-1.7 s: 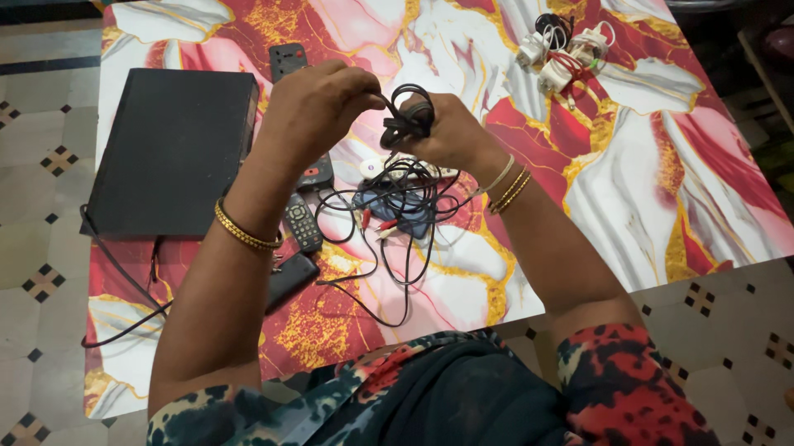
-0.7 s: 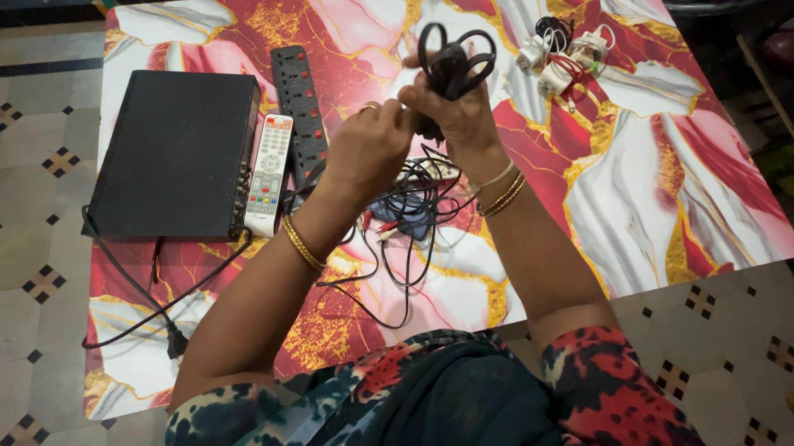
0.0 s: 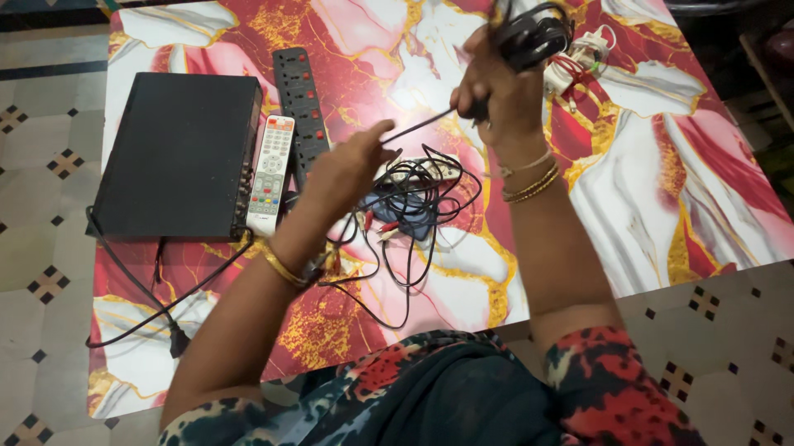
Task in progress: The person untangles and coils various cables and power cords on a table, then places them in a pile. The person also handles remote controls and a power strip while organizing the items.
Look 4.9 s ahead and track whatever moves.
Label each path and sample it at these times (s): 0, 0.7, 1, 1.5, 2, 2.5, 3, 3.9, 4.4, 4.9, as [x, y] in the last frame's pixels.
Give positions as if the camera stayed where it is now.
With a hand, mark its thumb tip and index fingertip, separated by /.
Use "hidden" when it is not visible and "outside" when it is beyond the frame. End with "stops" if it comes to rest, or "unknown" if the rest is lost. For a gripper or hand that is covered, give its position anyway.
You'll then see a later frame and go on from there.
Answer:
thick black AV cable: [521, 47] [419, 129] [467, 92] [441, 81] [531, 50] [419, 127] [432, 108] [415, 82] [401, 86] [358, 75]
left hand: [391, 155]/[389, 122] [388, 111]/[376, 93] [376, 117]/[375, 82] [395, 137]/[406, 99] [392, 158]/[391, 143] [393, 137]/[384, 121] [387, 146]/[345, 121] [423, 138]/[386, 101] [416, 126]/[422, 115] [385, 89]/[388, 98]
right hand: [479, 39]/[474, 46] [398, 151]/[389, 133] [438, 87]/[436, 94] [407, 85]/[412, 91] [485, 34]/[492, 57] [395, 148]/[406, 133] [408, 106]/[407, 118] [426, 54]/[402, 86] [409, 62]/[384, 76] [421, 65]/[388, 51]

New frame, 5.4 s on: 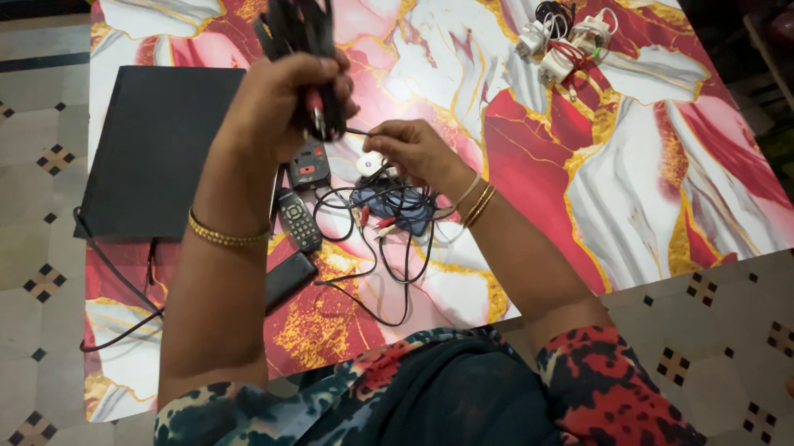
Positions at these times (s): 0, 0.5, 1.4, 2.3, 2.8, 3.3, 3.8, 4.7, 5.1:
thick black AV cable: [308, 56] [332, 123] [380, 174] [284, 98] [377, 194] [330, 109] [329, 103] [347, 91] [340, 78]
left hand: [325, 65]/[330, 77] [317, 150]/[309, 148] [359, 208]/[369, 183] [287, 119]/[287, 113] [362, 215]/[368, 206] [330, 126]/[321, 92] [327, 103]/[321, 94] [345, 92]/[340, 77] [343, 77]/[333, 67]
right hand: [375, 142]/[370, 150] [403, 150]/[392, 148] [382, 130]/[372, 127] [435, 178]/[429, 169] [384, 127]/[381, 117] [382, 172]/[379, 159] [363, 138]/[366, 113] [365, 111]/[353, 45] [356, 103]/[354, 62]

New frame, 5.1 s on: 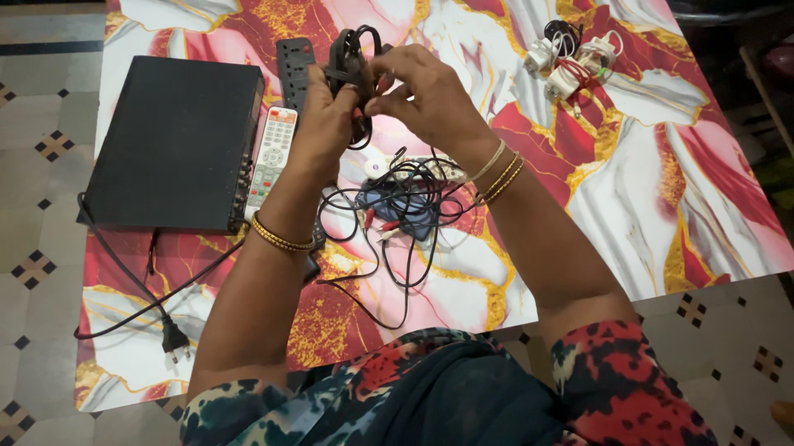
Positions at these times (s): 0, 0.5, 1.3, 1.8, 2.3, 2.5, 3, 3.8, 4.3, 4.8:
thick black AV cable: [352, 81] [365, 88] [373, 88] [366, 79] [357, 77] [349, 87] [349, 92] [372, 110] [382, 126] [411, 142]
left hand: [355, 79]/[346, 69] [371, 87]/[366, 67] [369, 86]/[370, 74] [389, 100]/[370, 85] [371, 83]/[351, 87] [351, 79]/[343, 86] [343, 92]/[339, 87] [371, 132]/[361, 93] [376, 136]/[367, 115] [372, 183]/[421, 151]
right hand: [368, 106]/[368, 65] [378, 129]/[384, 99] [391, 85]/[403, 57] [407, 77]/[409, 37] [389, 113]/[408, 76] [378, 116]/[378, 105] [385, 109]/[401, 70] [429, 103]/[444, 87] [463, 89]/[480, 74] [436, 117]/[439, 107]

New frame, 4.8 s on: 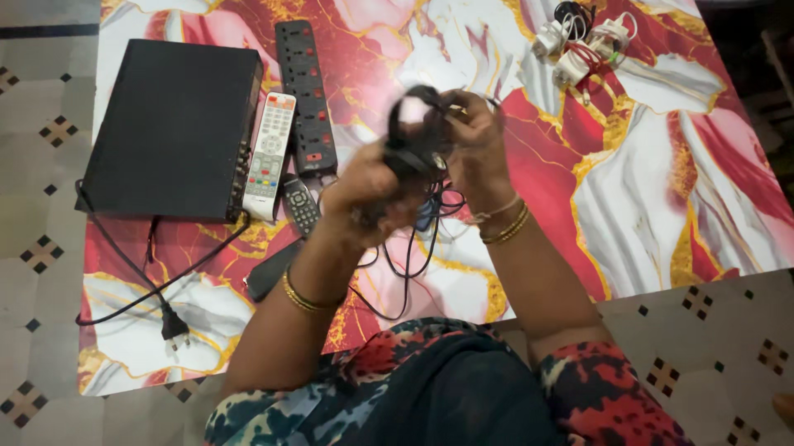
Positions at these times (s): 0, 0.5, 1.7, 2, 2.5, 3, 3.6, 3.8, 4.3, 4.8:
thick black AV cable: [416, 136] [362, 65] [446, 51] [496, 35] [592, 36] [570, 68] [584, 61] [583, 69] stops
left hand: [375, 178]/[426, 146] [334, 54]/[354, 36] [446, 74]/[434, 61] [497, 61]/[490, 42] [549, 72]/[545, 55] [538, 88]/[532, 79] [501, 129]/[494, 102] [505, 122]/[502, 86] [449, 102]/[441, 57] [339, 129]/[315, 89]
right hand: [441, 111]/[444, 100] [453, 60]/[454, 49] [465, 85]/[482, 52] [519, 72]/[528, 58] [600, 64]/[611, 57] [558, 102]/[572, 67] [553, 94]/[565, 70] [538, 82]/[555, 60] [470, 88]/[485, 56] [376, 124]/[380, 87]

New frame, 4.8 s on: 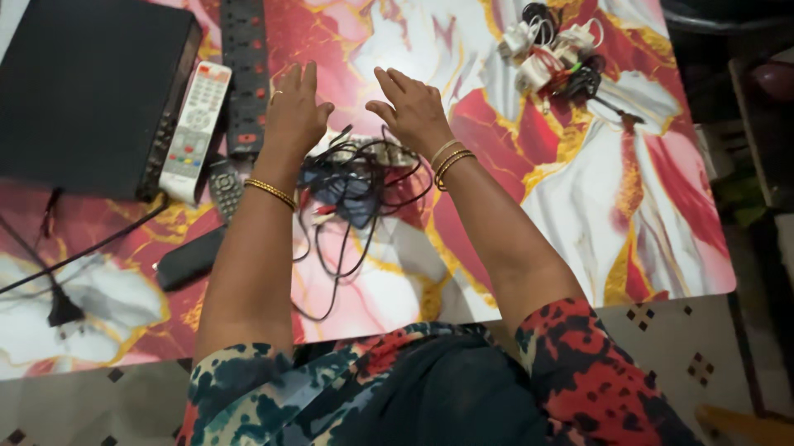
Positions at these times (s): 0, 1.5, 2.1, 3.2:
thin black RCA cable: [345, 186] [319, 173] [323, 177] [331, 178]
black power strip: [246, 74] [246, 74] [246, 74] [272, 88]
left hand: [331, 109]/[310, 64] [290, 147]/[287, 143] [277, 151]/[276, 148] [281, 172]/[277, 165]
right hand: [370, 109]/[379, 70] [347, 109]/[347, 105] [364, 141]/[367, 137] [361, 125]/[361, 110]

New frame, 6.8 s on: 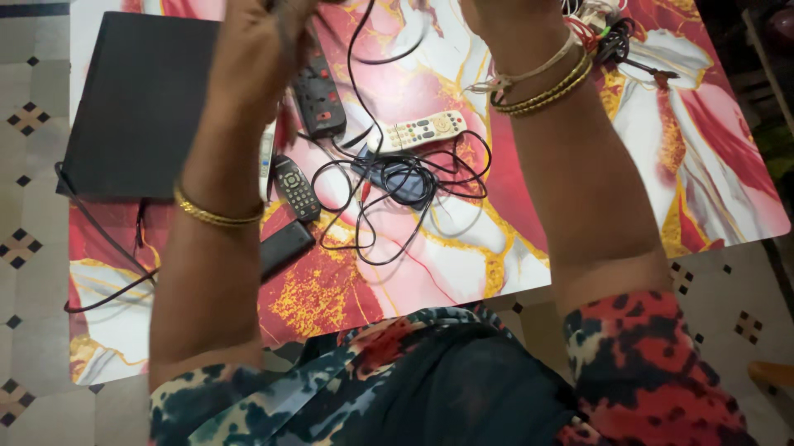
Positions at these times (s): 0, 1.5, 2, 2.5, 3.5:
thin black RCA cable: [357, 62] [264, 59] [314, 47] [438, 60] [395, 47]

